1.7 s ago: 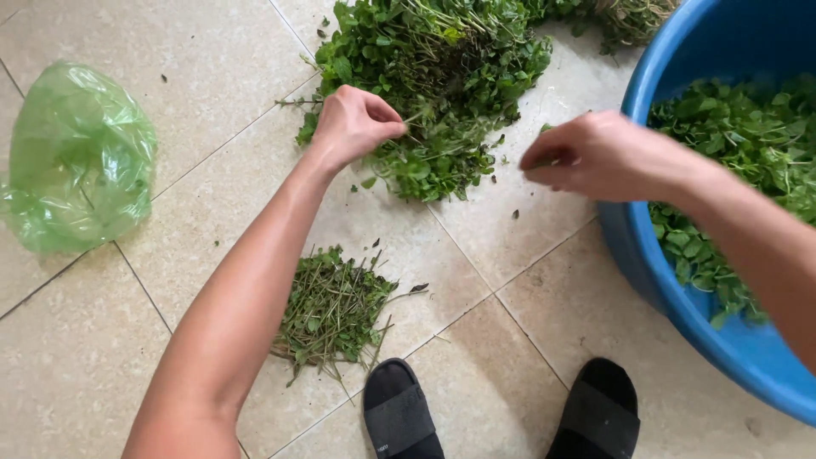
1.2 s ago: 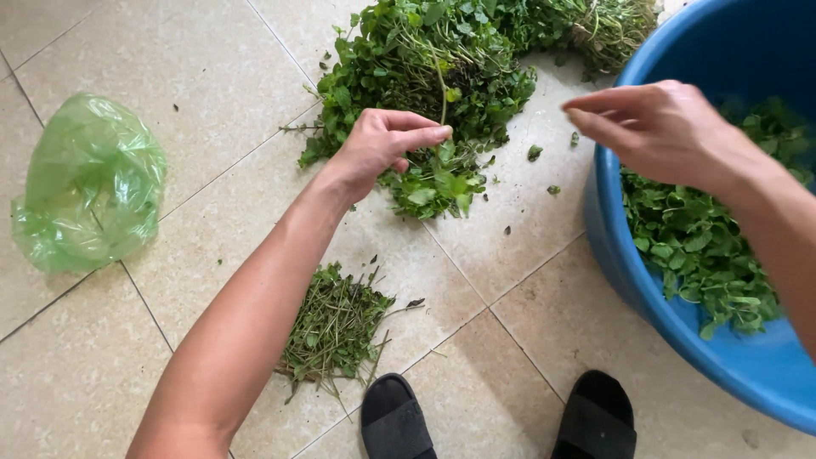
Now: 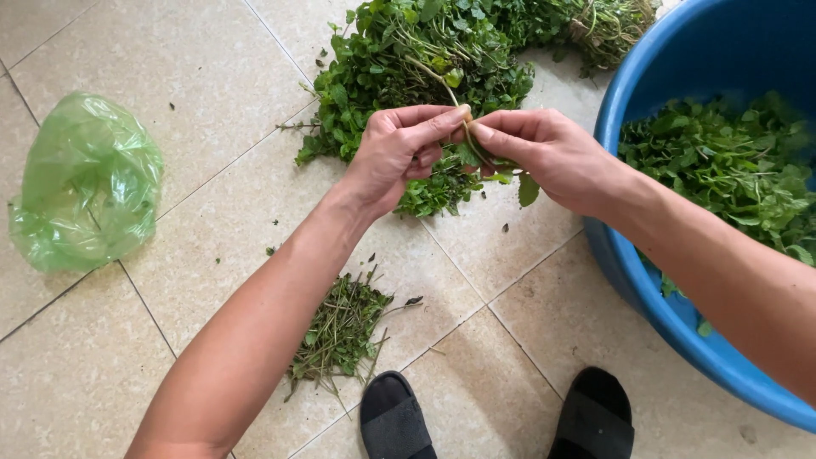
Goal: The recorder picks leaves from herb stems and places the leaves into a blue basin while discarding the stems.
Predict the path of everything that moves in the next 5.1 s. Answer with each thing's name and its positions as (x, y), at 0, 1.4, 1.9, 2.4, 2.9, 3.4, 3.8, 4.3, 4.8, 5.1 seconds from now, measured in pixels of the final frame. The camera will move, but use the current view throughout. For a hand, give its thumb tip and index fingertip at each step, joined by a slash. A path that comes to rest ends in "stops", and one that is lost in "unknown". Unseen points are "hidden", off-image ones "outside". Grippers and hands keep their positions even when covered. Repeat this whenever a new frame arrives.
long herb sprig: (467, 124) (436, 109) (428, 108) (412, 127) hidden hidden hidden hidden hidden hidden
small herb sprig: hidden hidden hidden hidden hidden hidden (402, 119) (454, 126) hidden hidden
handful of herb leaves: hidden hidden hidden (486, 135) (548, 144) (557, 146) (518, 127) (496, 132) (545, 142) (543, 141)
left hand: (455, 111)/(464, 118) (404, 91)/(407, 94) (411, 95)/(411, 102) (437, 137)/(439, 138) (335, 239)/(337, 253) (397, 141)/(396, 140) (389, 91)/(389, 93) (443, 106)/(448, 103) (312, 327)/(306, 295) (410, 169)/(415, 180)
right hand: (479, 132)/(454, 135) (489, 144)/(491, 140) (491, 120)/(487, 113) (486, 121)/(482, 135) (532, 113)/(515, 124) (531, 115)/(524, 137) (490, 121)/(466, 140) (467, 131)/(461, 156) (524, 119)/(513, 134) (513, 120)/(505, 142)

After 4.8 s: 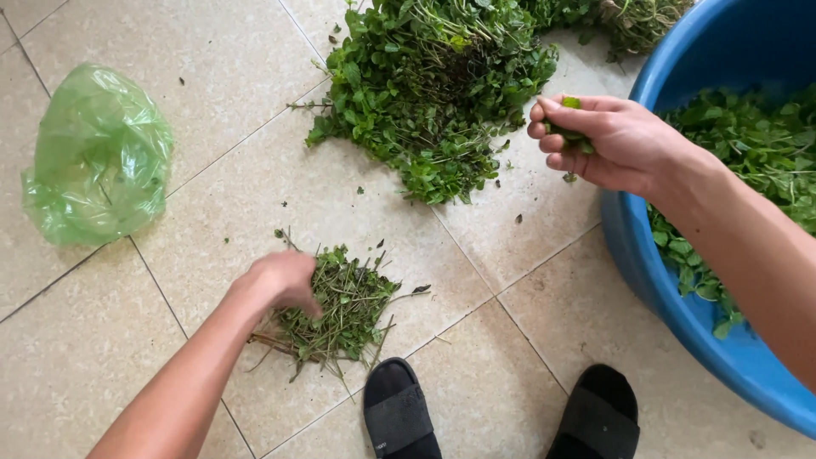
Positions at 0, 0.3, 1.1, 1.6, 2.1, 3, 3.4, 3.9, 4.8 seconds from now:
herb sprig: hidden hidden (486, 134) (493, 139) (468, 105) hidden hidden hidden hidden
herb sprig: hidden hidden hidden hidden hidden hidden hidden (440, 94) (503, 119)
handful of herb leaves: (569, 128) (567, 126) (546, 109) (559, 119) (520, 132) (577, 116) (586, 116) (568, 110) (558, 89)
left hand: (317, 309)/(313, 277) (422, 151)/(427, 163) (481, 137)/(482, 130) (487, 141)/(486, 138) (473, 99)/(466, 95) (417, 177)/(416, 167) (476, 111)/(476, 114) (432, 64)/(433, 58) (487, 79)/(487, 68)
right hand: (548, 102)/(535, 118) (535, 103)/(525, 126) (514, 102)/(490, 110) (516, 129)/(518, 123) (488, 133)/(479, 138) (560, 85)/(553, 100) (563, 84)/(556, 109) (540, 82)/(531, 114) (519, 88)/(511, 96)

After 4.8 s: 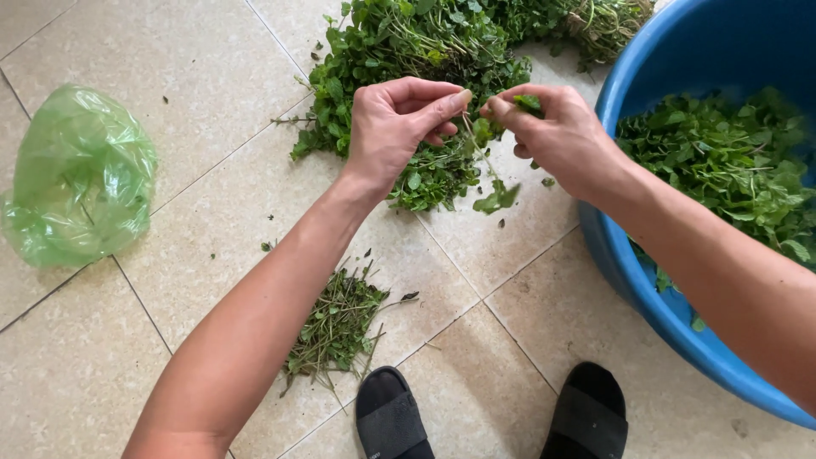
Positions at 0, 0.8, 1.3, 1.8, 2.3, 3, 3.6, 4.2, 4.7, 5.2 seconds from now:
herb sprig: (477, 135) (460, 119) (312, 316) hidden hidden hidden hidden hidden hidden hidden
herb sprig: hidden hidden hidden hidden hidden (387, 136) (419, 141) (449, 121) (450, 100) (466, 106)
handful of herb leaves: (527, 107) (516, 134) (547, 138) (577, 148) (507, 207) (512, 187) (518, 162) (490, 168) (524, 133) (504, 142)
left hand: (460, 98)/(459, 88) (430, 87)/(426, 82) (323, 303)/(326, 301) (391, 170)/(402, 177) (399, 153)/(408, 146) (387, 135)/(388, 131) (417, 137)/(416, 135) (445, 109)/(442, 111) (445, 95)/(441, 95) (468, 102)/(469, 98)
right hand: (491, 106)/(485, 113) (491, 133)/(481, 162) (538, 105)/(528, 129) (555, 103)/(545, 129) (508, 170)/(496, 170) (545, 170)/(550, 176) (505, 127)/(492, 123) (472, 158)/(461, 154) (521, 102)/(509, 126) (485, 120)/(480, 130)

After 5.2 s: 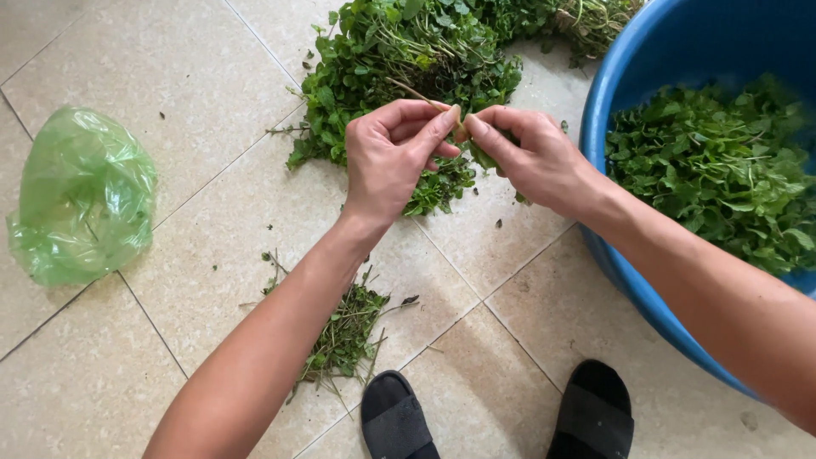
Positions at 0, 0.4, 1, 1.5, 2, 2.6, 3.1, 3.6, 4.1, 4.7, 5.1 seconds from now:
herb sprig: (449, 117) (425, 143) hidden hidden hidden hidden hidden hidden hidden hidden hidden
herb sprig: hidden hidden hidden hidden (417, 132) (476, 157) (478, 170) (461, 129) hidden hidden hidden
handful of herb leaves: (490, 150) (482, 170) (519, 177) (554, 143) (558, 164) (523, 145) (524, 149) (512, 177) (532, 159) (533, 168) (539, 167)
left hand: (450, 114)/(451, 110) (409, 144)/(413, 142) (312, 225)/(313, 231) (407, 179)/(412, 176) (420, 128)/(421, 126) (475, 166)/(473, 164) (482, 169)/(476, 171) (461, 126)/(462, 124) (382, 220)/(383, 218) (367, 164)/(377, 156) (368, 140)/(373, 137)
right hand: (468, 131)/(465, 139) (452, 143)/(449, 165) (496, 149)/(487, 177) (545, 98)/(541, 117) (523, 117)/(502, 131) (478, 147)/(483, 134) (486, 145)/(496, 150) (474, 146)/(461, 162) (515, 121)/(507, 139) (509, 131)/(494, 142) (516, 123)/(515, 150)

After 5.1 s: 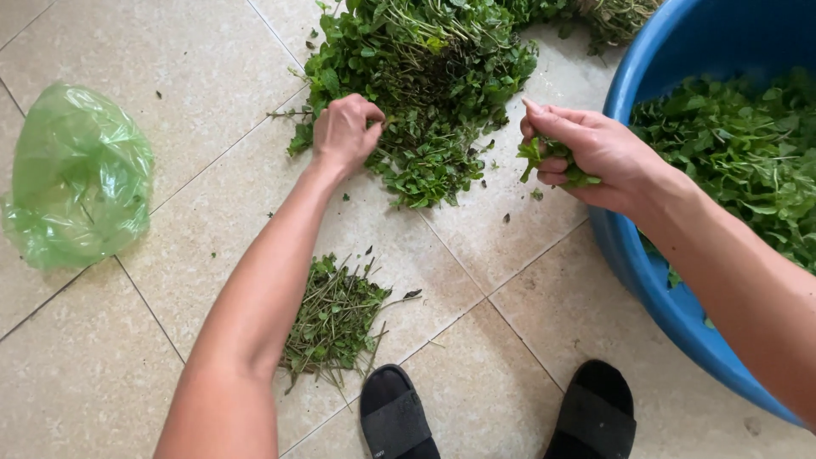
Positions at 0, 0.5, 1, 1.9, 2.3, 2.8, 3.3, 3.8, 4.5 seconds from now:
herb sprig: hidden (438, 111) (470, 113) (475, 116) (459, 102) (348, 244) hidden hidden hidden
herb sprig: hidden hidden hidden hidden hidden hidden hidden (444, 129) (463, 141)
handful of herb leaves: (553, 157) (525, 157) (518, 156) (521, 159) (515, 167) (558, 141) (577, 121) (579, 121) (563, 153)
left hand: (372, 123)/(378, 121) (433, 101)/(432, 113) (467, 104)/(466, 118) (474, 109)/(473, 118) (452, 93)/(458, 94) (349, 252)/(341, 263) (419, 165)/(426, 163) (427, 133)/(429, 132) (464, 131)/(462, 129)
right hand: (531, 109)/(529, 139) (492, 119)/(468, 120) (484, 117)/(480, 133) (486, 122)/(484, 136) (490, 128)/(473, 137) (550, 94)/(541, 111) (571, 61)/(562, 85) (580, 66)/(569, 83) (526, 103)/(527, 120)

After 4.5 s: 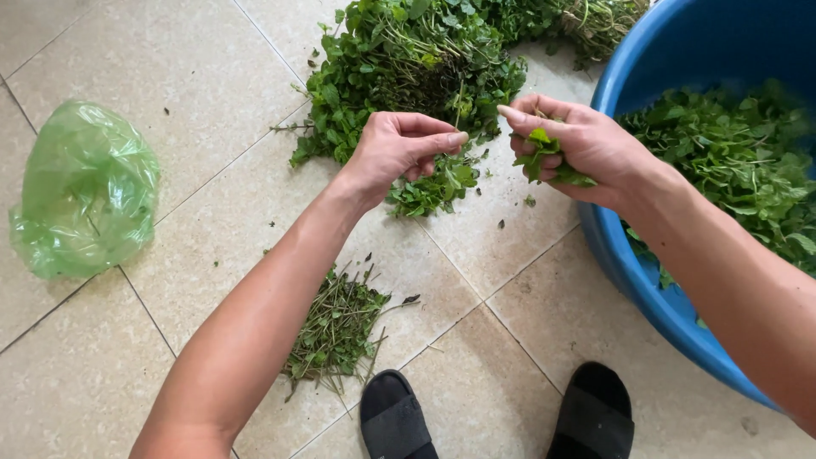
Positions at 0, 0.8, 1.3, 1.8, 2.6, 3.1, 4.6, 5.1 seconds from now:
herb sprig: (455, 147) (432, 147) hidden hidden hidden hidden hidden hidden
herb sprig: hidden hidden hidden (455, 131) (478, 125) hidden hidden hidden
handful of herb leaves: (548, 156) (537, 158) (581, 122) (576, 122) (516, 167) (583, 124) (528, 140) (559, 134)
left hand: (456, 137)/(455, 135) (431, 172)/(432, 171) (395, 189)/(402, 192) (442, 135)/(442, 135) (467, 127)/(467, 121) (297, 325)/(304, 327) (481, 135)/(489, 133) (431, 151)/(439, 148)
right hand: (512, 110)/(514, 125) (509, 116)/(501, 135) (563, 88)/(557, 101) (563, 70)/(560, 104) (482, 133)/(473, 150) (560, 84)/(552, 97) (495, 110)/(488, 119) (546, 84)/(539, 106)

